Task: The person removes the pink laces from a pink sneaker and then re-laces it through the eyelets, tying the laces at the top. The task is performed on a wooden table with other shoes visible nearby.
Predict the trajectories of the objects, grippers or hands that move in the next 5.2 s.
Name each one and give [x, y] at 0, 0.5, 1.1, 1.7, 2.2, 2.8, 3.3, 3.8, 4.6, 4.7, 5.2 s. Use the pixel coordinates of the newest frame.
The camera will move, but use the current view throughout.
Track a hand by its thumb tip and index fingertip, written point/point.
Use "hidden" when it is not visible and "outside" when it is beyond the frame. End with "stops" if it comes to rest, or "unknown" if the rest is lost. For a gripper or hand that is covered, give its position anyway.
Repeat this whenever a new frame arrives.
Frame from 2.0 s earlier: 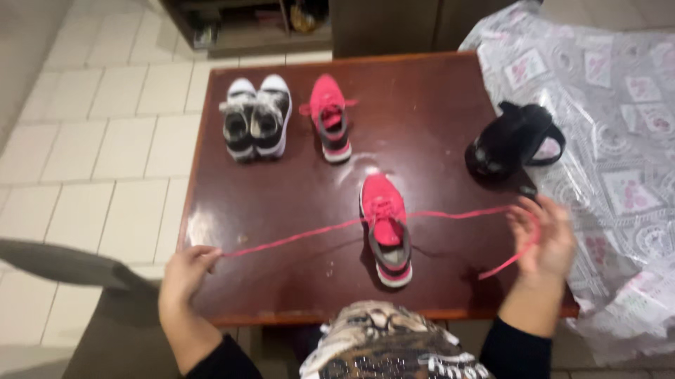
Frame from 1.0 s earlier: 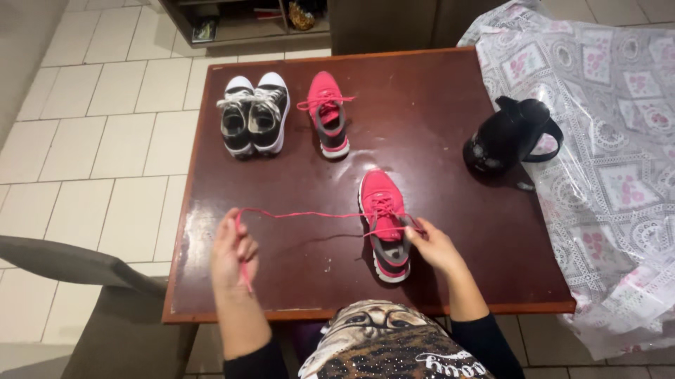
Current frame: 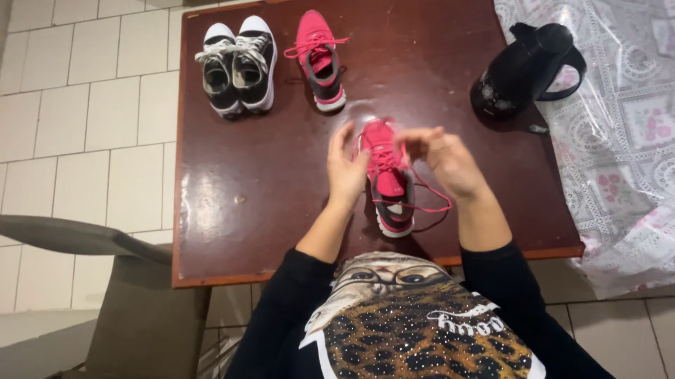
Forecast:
pink sneaker: [387, 177] [387, 177] [376, 122] [343, 115] [344, 120] [351, 161] [367, 193] [365, 194] [343, 168] [309, 143] [324, 97]
pink shoelace: [384, 160] [383, 170] [372, 130] [340, 133] [339, 133] [352, 153] [366, 177] [363, 178] [365, 162] [338, 149] [325, 109]
left hand: [364, 148]/[351, 120] [353, 156]/[354, 154] [365, 160]/[365, 155] [366, 165]/[363, 154] [364, 162]/[360, 155] [364, 164]/[362, 159] [381, 187]/[379, 184] [379, 191]/[372, 185] [322, 169]/[320, 169] [289, 149]/[287, 146] [303, 142]/[288, 115]
right hand: [440, 130]/[397, 144] [403, 181]/[400, 177] [372, 213]/[395, 149] [357, 252]/[380, 155] [356, 250]/[378, 157] [361, 209]/[368, 161] [413, 185]/[384, 188] [408, 186]/[381, 182] outside/[651, 160] outside/[665, 168] [409, 190]/[392, 163]

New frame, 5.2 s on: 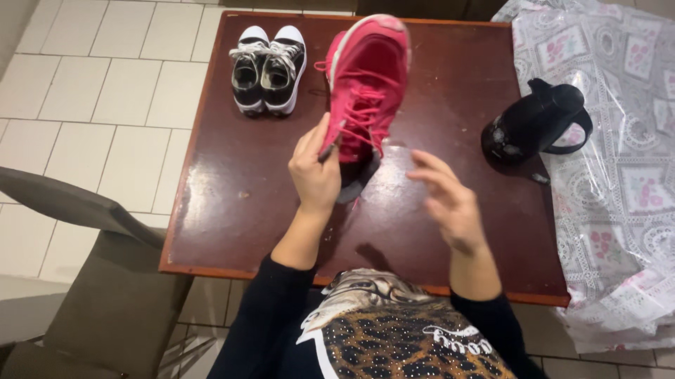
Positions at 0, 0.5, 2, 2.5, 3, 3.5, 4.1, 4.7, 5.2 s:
pink sneaker: [364, 102] [374, 114] [370, 197] [374, 194] [374, 194] [374, 194] [368, 198] [425, 159] [426, 151]
pink shoelace: [362, 114] [372, 127] [381, 193] [389, 193] [378, 192] [376, 194] [375, 190] [425, 151] [425, 152]
left hand: [334, 140]/[327, 112] [341, 153]/[335, 123] [362, 189]/[355, 185] [387, 209]/[393, 206] [374, 220]/[380, 212] [376, 229]/[380, 221] [360, 181]/[358, 181] [385, 155]/[388, 146] [384, 164]/[386, 148]
right hand: [429, 202]/[416, 174] [380, 212]/[385, 169] [441, 216]/[408, 212] [444, 192]/[431, 167] [388, 236]/[378, 232] [383, 237]/[377, 236] [398, 205]/[397, 198] [389, 201]/[400, 171] [381, 213]/[399, 172]

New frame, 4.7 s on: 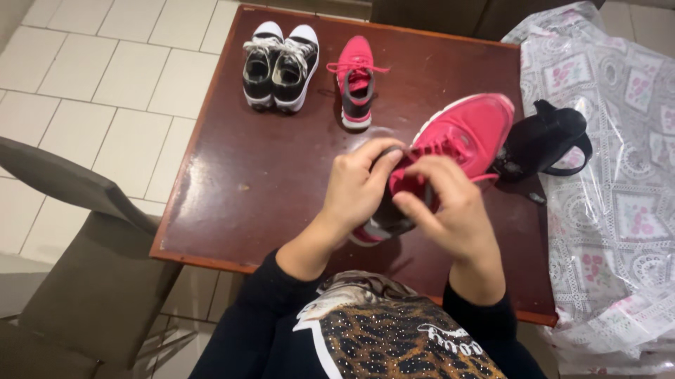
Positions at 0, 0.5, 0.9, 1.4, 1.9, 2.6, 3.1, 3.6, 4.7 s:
pink sneaker: [438, 158] [442, 149] [436, 153] [424, 158] [374, 199] [370, 214] [370, 210] [375, 218] [377, 218]
pink shoelace: [438, 151] [439, 151] [432, 153] [424, 151] [378, 185] [375, 194] [374, 195] [365, 205] [346, 201]
left hand: [397, 151]/[400, 143] [398, 160]/[401, 144] [397, 163]/[395, 153] [389, 161]/[391, 151] [362, 185]/[363, 181] [356, 197]/[357, 195] [359, 196]/[361, 196] [310, 181]/[315, 180] [198, 160]/[213, 169]
right hand: [398, 198]/[412, 168] [390, 209]/[410, 169] [386, 209]/[404, 171] [401, 199]/[397, 166] [368, 197]/[363, 195] [364, 202]/[358, 210] [358, 209]/[362, 214] [369, 196]/[372, 179] [374, 197]/[372, 190]

